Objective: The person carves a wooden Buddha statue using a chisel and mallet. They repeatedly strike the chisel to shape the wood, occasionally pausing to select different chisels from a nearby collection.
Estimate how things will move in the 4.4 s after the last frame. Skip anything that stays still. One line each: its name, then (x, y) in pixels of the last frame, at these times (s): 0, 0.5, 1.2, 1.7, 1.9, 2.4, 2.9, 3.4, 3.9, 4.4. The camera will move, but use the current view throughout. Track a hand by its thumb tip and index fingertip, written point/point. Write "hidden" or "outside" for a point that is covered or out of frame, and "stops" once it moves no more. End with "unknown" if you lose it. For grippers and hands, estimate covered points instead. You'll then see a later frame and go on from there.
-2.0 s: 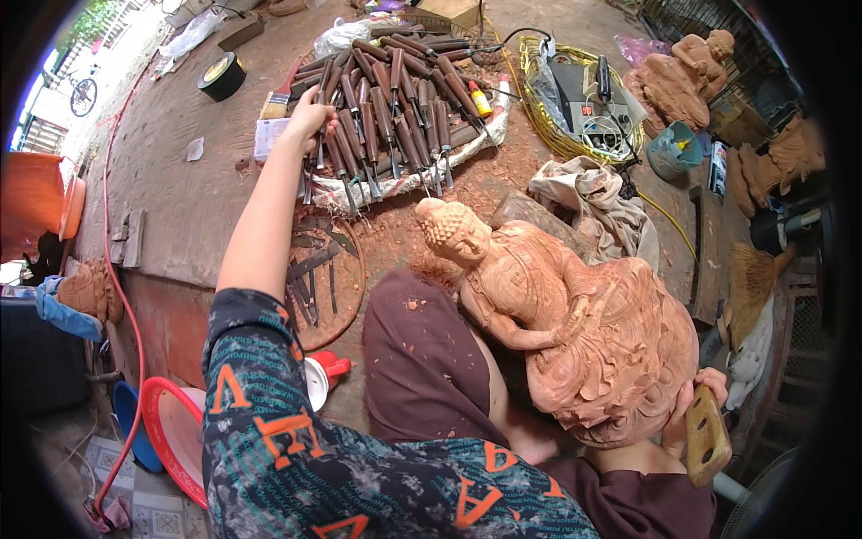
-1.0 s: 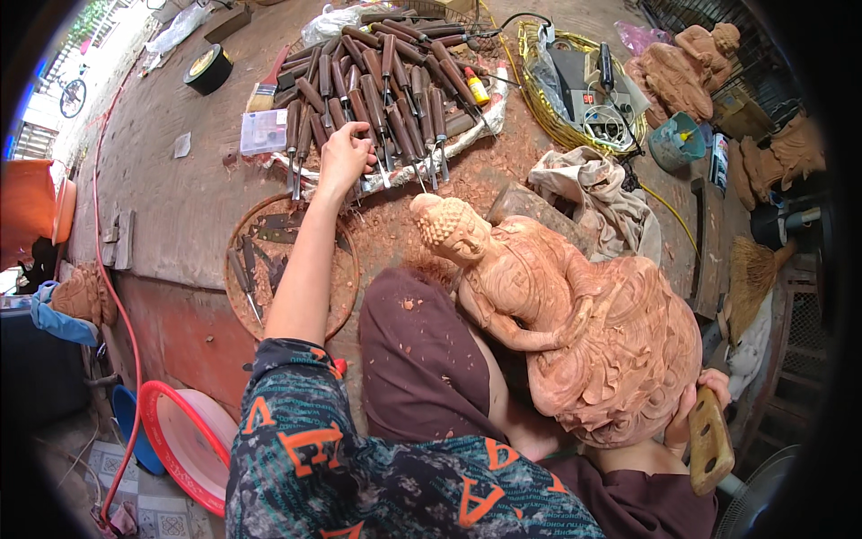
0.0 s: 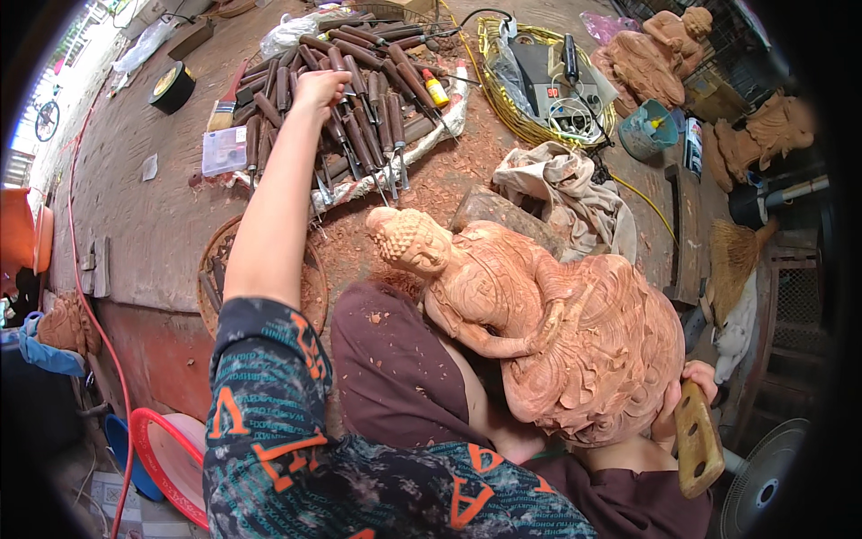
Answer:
wooden seated Buddha statue: (545, 321) (545, 321) (541, 315) (545, 300) stops
flat wooden mallet with holes: (696, 437) (701, 396) (582, 464) (592, 455) (596, 479) (635, 470) (688, 480) (656, 469) (647, 468) (657, 479)
wood-handled chisel: (338, 81) (432, 247) (507, 361) (529, 372) (537, 368) (545, 360) (589, 335) (576, 346) (574, 344) (587, 335)
left hand: (352, 75)/(346, 75) (415, 243)/(437, 215) (528, 375)/(521, 347) (544, 380)/(544, 360) (550, 379)/(550, 356) (555, 377)/(555, 350) (642, 411)/(657, 380) (613, 410)/(622, 390) (611, 408)/(624, 387) (629, 385)/(641, 359)
right hand: (675, 384)/(694, 375) (677, 374)/(692, 366) (608, 421)/(615, 416) (637, 407)/(624, 401) (639, 409)/(629, 407) (662, 402)/(664, 386) (687, 386)/(707, 383) (667, 378)/(678, 379) (665, 378)/(671, 381) (669, 379)/(680, 380)

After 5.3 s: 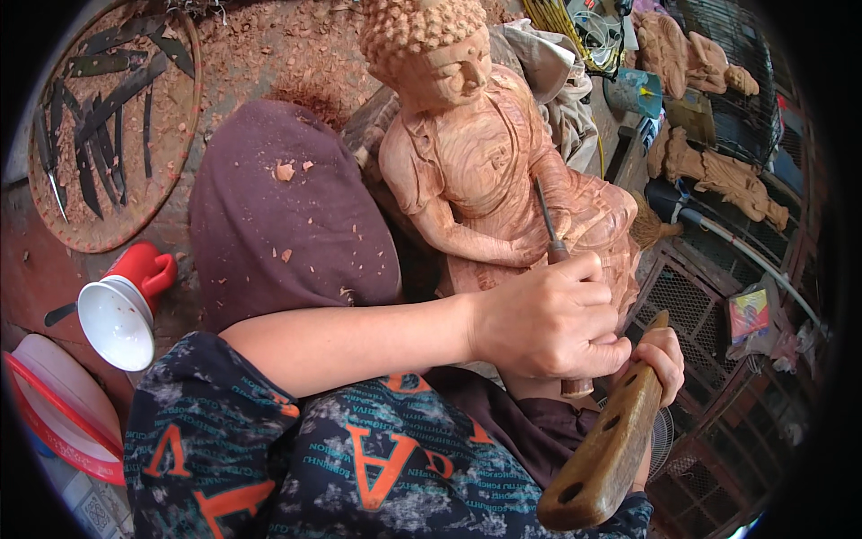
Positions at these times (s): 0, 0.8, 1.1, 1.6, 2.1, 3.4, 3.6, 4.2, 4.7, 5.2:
flat wooden mallet with holes: (617, 431) (629, 429) (606, 404) (629, 433) (622, 406) (642, 436) (640, 434) (611, 402) (640, 396) (656, 414)
wood-handled chisel: (562, 276) (572, 266) (572, 262) (565, 267) (572, 258) (582, 252) (583, 261) (567, 256) (582, 251) (579, 257)
left hand: (600, 358)/(618, 346) (610, 340)/(624, 324) (609, 334)/(619, 319) (604, 350)/(630, 330) (609, 331)/(613, 316) (609, 323)/(613, 312) (612, 343)/(625, 324) (613, 335)/(629, 315) (612, 333)/(607, 318) (622, 338)/(624, 319)
right hand: (617, 343)/(641, 346) (638, 341)/(655, 354) (633, 329)/(646, 337) (638, 338)/(659, 352) (641, 329)/(659, 336) (643, 338)/(667, 349) (640, 336)/(664, 347) (635, 327)/(651, 331) (626, 333)/(642, 330) (619, 337)/(645, 336)

